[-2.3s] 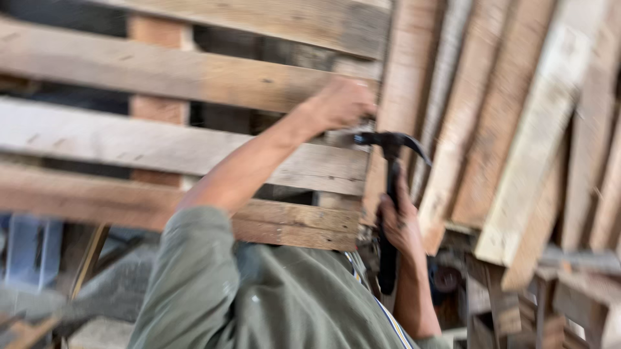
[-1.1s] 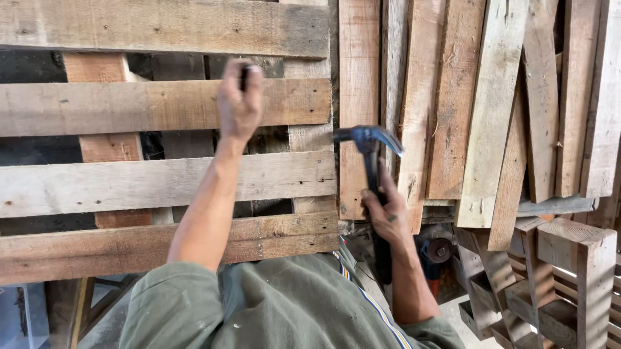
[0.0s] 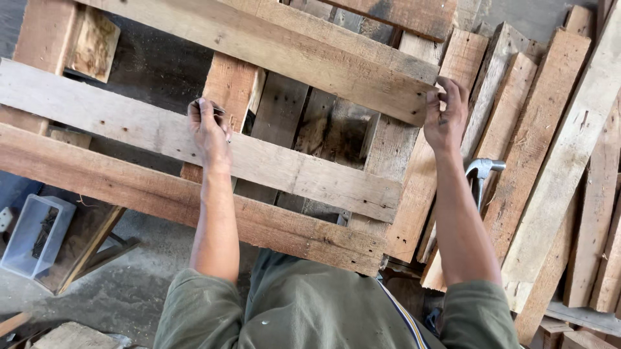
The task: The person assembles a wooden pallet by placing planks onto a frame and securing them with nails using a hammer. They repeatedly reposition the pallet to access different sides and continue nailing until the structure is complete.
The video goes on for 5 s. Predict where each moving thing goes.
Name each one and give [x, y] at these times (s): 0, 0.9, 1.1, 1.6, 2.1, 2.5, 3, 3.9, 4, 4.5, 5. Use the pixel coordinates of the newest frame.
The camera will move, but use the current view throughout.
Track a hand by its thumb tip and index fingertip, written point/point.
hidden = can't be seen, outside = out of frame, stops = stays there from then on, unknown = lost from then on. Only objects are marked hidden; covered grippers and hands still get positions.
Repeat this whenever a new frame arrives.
yellowish wooden plank: [243, 41] [219, 70] [204, 77] [199, 75] [220, 77] [327, 86] [308, 87] [308, 92] [309, 91] [276, 78] [246, 75]
tan plank with gray-stained end: [310, 27] [310, 27] [310, 27] [310, 27] [310, 27] [310, 27] [310, 27] [310, 27] [310, 27] [264, 24] [271, 32]
handful of nails: [206, 107] [169, 56] [152, 65] [155, 78] [165, 81] [195, 94] [312, 72] [314, 79] [316, 79] [319, 80] [326, 86]
left hand: [204, 99]/[213, 106] [170, 47]/[174, 51] [157, 59]/[164, 65] [155, 70]/[162, 75] [175, 80]/[178, 79] [200, 91]/[201, 102] [316, 73]/[309, 77] [316, 81]/[308, 90] [320, 80]/[310, 89] [321, 82]/[313, 89] [322, 88]/[315, 92]
right hand: [430, 93]/[438, 81] [419, 133]/[428, 117] [409, 139]/[416, 123] [408, 135]/[416, 120] [414, 138]/[426, 126] [407, 145]/[421, 133] [399, 146]/[416, 131] [398, 156]/[413, 144] [399, 158]/[414, 146] [407, 94]/[429, 56] [413, 102]/[428, 65]

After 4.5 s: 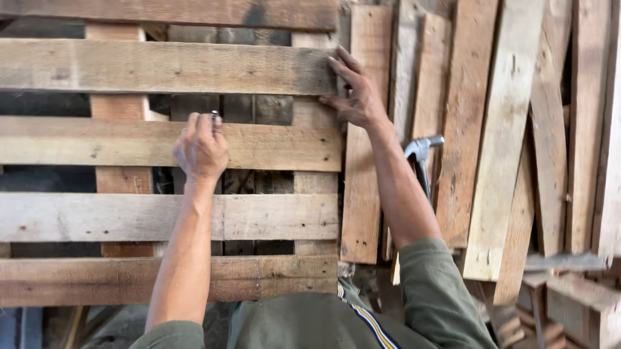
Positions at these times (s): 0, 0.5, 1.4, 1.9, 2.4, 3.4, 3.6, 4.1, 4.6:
yellowish wooden plank: [146, 142] [126, 148] [124, 147] [174, 147] [179, 148] [166, 145] [172, 144] [182, 145] [161, 144]
tan plank with gray-stained end: [146, 67] [154, 72] [192, 70] stops
handful of nails: [214, 115] [227, 117] [218, 116] [223, 118] [219, 116] [211, 111] [207, 109] [202, 111] [310, 130]
left hand: [216, 118]/[213, 126] [223, 121]/[219, 127] [221, 119]/[215, 126] [223, 118]/[219, 122] [214, 121]/[212, 117] [214, 112]/[210, 122] [209, 113]/[209, 123] [205, 115]/[204, 123] [324, 134]/[324, 130]
right hand: [318, 99]/[326, 54] [324, 108]/[327, 65] [345, 162]/[346, 149] [341, 165]/[346, 150] [334, 167]/[340, 154] [329, 167]/[337, 153] stops

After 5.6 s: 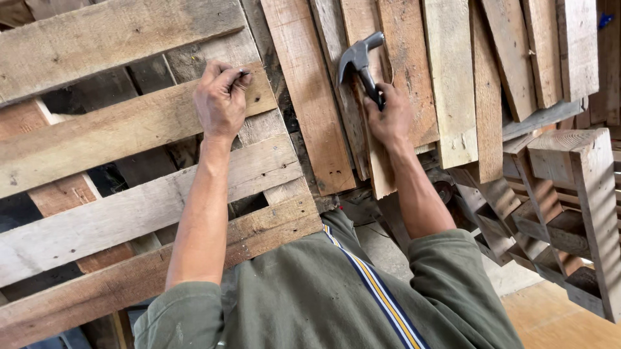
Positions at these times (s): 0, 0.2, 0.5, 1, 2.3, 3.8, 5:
claw hammer with black grip: [376, 102] [374, 110] [313, 106] [300, 105] [322, 148] [302, 101] [336, 83]
yellowish wooden plank: [116, 134] [106, 136] [86, 143] [85, 141] [106, 138] [76, 145] [85, 140]
handful of nails: [238, 78] [240, 77] [242, 80] [243, 77] [168, 73] [167, 73] [171, 66]
left hand: [250, 75]/[248, 76] [249, 75]/[247, 76] [250, 80]/[248, 77] [254, 77]/[251, 78] [171, 69]/[172, 90] [171, 70]/[172, 82] [168, 71]/[170, 78]
right hand: [368, 103]/[381, 86] [367, 104]/[369, 88] [311, 117]/[304, 85] [300, 110]/[289, 77] [320, 123]/[315, 105] [300, 113]/[288, 79] [316, 107]/[302, 89]

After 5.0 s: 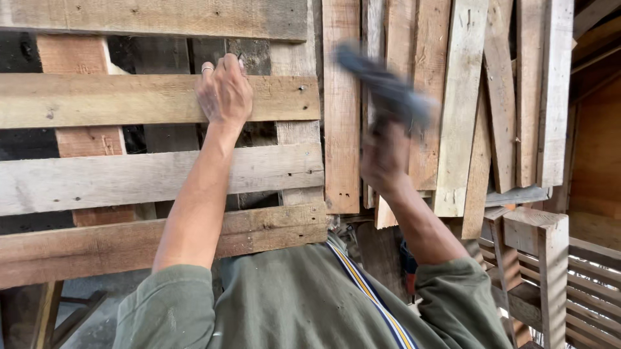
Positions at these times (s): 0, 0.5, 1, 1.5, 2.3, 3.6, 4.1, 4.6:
claw hammer with black grip: [386, 111] [344, 121] [335, 118] [340, 112] [343, 146] [373, 109] stops
yellowish wooden plank: [131, 99] [132, 100] [126, 96] [125, 103] [97, 109] stops
tan plank with gray-stained end: [131, 15] [131, 15] [131, 15] [131, 15] [90, 8] [91, 23] [87, 28] [75, 27]
handful of nails: [240, 60] [241, 61] [235, 54] [237, 62] outside outside outside outside
left hand: [237, 63]/[234, 69] [236, 64]/[236, 73] [231, 52]/[227, 55] [234, 61]/[231, 67] outside outside outside/[187, 1] outside
right hand: [364, 126]/[366, 107] [348, 125]/[345, 94] [339, 123]/[335, 94] [339, 125]/[338, 94] [342, 153]/[349, 128] [309, 40]/[318, 26] stops

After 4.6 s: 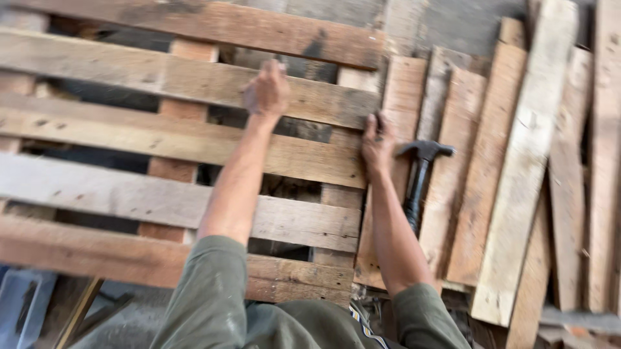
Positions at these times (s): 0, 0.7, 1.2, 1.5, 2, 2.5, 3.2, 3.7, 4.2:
tan plank with gray-stained end: [189, 80] [189, 84] [202, 81] [213, 81] [220, 79] [243, 82] [252, 83] [242, 80] [196, 81]
handful of nails: [278, 65] [279, 59] [324, 92] [353, 85] [355, 90] [362, 90] [355, 80] [352, 76] [287, 59]
left hand: [280, 64]/[275, 71] [285, 64]/[278, 65] [334, 94]/[333, 90] [363, 89]/[360, 86] [362, 90]/[366, 85] [371, 91]/[365, 88] [360, 83]/[353, 83] [356, 78]/[352, 81] [285, 65]/[283, 63]
right hand: [370, 115]/[377, 108] [372, 115]/[379, 107] [369, 116]/[376, 109] [367, 117]/[375, 109] [366, 117]/[374, 108] [367, 116]/[373, 107] [409, 194]/[430, 169] [393, 145]/[403, 133] [370, 117]/[375, 111]

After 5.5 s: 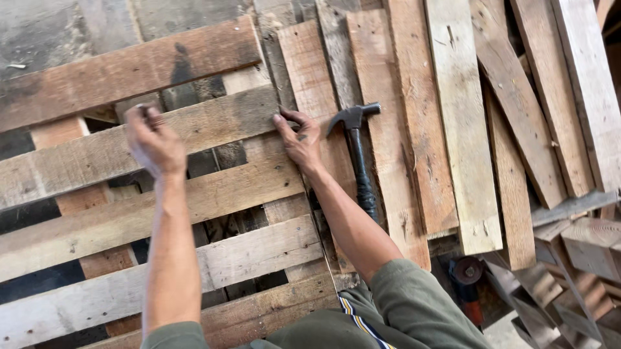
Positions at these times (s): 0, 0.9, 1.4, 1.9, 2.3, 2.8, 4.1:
tan plank with gray-stained end: [116, 148] [119, 152] [82, 160] [110, 150] [131, 141] [84, 159] outside
handful of nails: [145, 111] [242, 87] [254, 79] [239, 72] [182, 290] outside [155, 265]
left hand: [155, 106]/[157, 107] [243, 91]/[238, 92] [251, 87]/[249, 80] [245, 80]/[250, 83] [182, 285]/[189, 276] outside outside
right hand: [276, 117]/[281, 107] [275, 138]/[285, 108] [285, 130]/[291, 98] [286, 126]/[291, 91] [288, 122]/[294, 86] [282, 134]/[298, 99] [133, 259]/[159, 245]

